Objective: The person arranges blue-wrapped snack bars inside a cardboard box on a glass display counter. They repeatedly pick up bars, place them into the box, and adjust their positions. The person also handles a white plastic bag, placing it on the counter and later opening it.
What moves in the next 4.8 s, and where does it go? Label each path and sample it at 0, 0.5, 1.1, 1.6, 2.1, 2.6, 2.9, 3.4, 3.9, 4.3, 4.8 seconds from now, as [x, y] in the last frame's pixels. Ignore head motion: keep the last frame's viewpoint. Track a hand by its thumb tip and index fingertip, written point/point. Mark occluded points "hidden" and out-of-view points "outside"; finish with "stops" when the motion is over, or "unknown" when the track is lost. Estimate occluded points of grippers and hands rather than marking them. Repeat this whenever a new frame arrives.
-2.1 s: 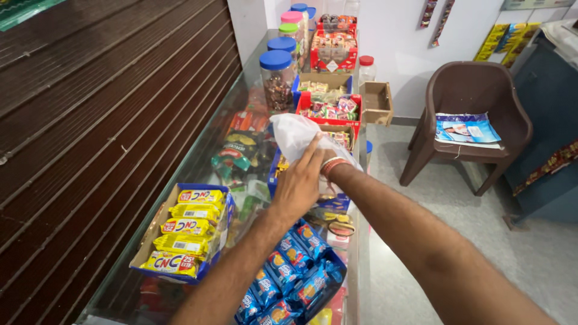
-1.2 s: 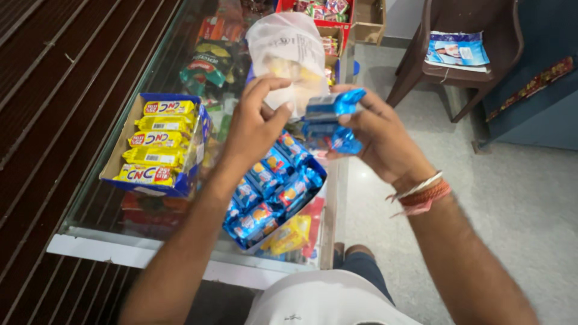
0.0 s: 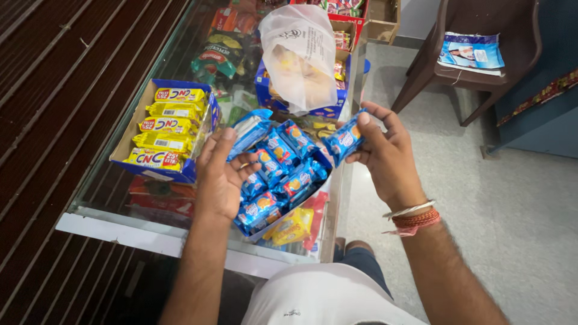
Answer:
blue biscuit packet: [247, 133] [243, 138] [225, 140] [197, 146] [111, 161] [106, 140] [114, 149] [121, 151] [135, 154] [130, 154] [119, 155]
blue biscuit packet: [346, 140] [327, 150] [322, 143] [302, 138] [202, 122] [146, 127] [139, 131] [139, 134] [144, 140] [132, 131] [132, 131]
left hand: [227, 134]/[233, 133] [225, 139]/[233, 137] [208, 144]/[225, 144] [200, 154]/[216, 149] [137, 143]/[110, 137] [137, 134]/[102, 133] [130, 139]/[108, 141] [152, 154]/[107, 143] [151, 153]/[130, 132] [164, 132]/[133, 107] [289, 92]/[270, 50]
right hand: [367, 120]/[363, 110] [324, 140]/[330, 127] [318, 155]/[334, 116] [317, 130]/[308, 118] [206, 136]/[202, 116] [160, 137]/[165, 113] [158, 140]/[152, 124] [156, 139]/[148, 127] [173, 143]/[142, 129] [235, 100]/[224, 70] [321, 108]/[329, 74]

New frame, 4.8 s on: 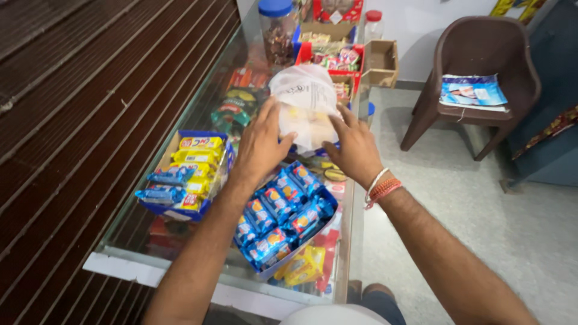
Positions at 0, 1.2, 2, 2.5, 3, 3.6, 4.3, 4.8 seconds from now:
white translucent Good Day plastic bag: [305, 104] [352, 116] [324, 99] [300, 95] [317, 117] [324, 128] [286, 115] [305, 103]
left hand: [296, 133]/[278, 100] [312, 139]/[305, 121] [244, 109]/[248, 108] [225, 89]/[225, 90] [231, 82]/[232, 83] [315, 40]/[316, 43] [198, 16]/[199, 30] [201, 26]/[211, 45]
right hand: [326, 145]/[331, 115] [373, 106]/[367, 98] [400, 128]/[396, 123] [434, 108]/[440, 96] [361, 19]/[359, 28] [325, 30]/[326, 26] [350, 110]/[347, 101] [399, 52]/[390, 58]

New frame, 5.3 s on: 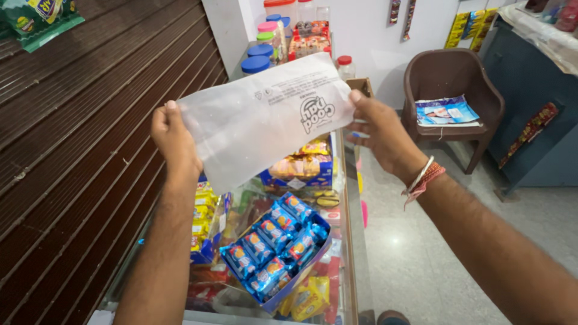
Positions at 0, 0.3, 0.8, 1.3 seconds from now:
white translucent Good Day plastic bag: [262, 117] [258, 129] [267, 131] [264, 137]
left hand: [170, 103]/[181, 111] [170, 109]/[181, 116] [186, 124]/[192, 127] [184, 99]/[182, 88]
right hand: [357, 96]/[345, 105] [334, 141]/[333, 140] [350, 114]/[350, 115] [356, 116]/[359, 109]

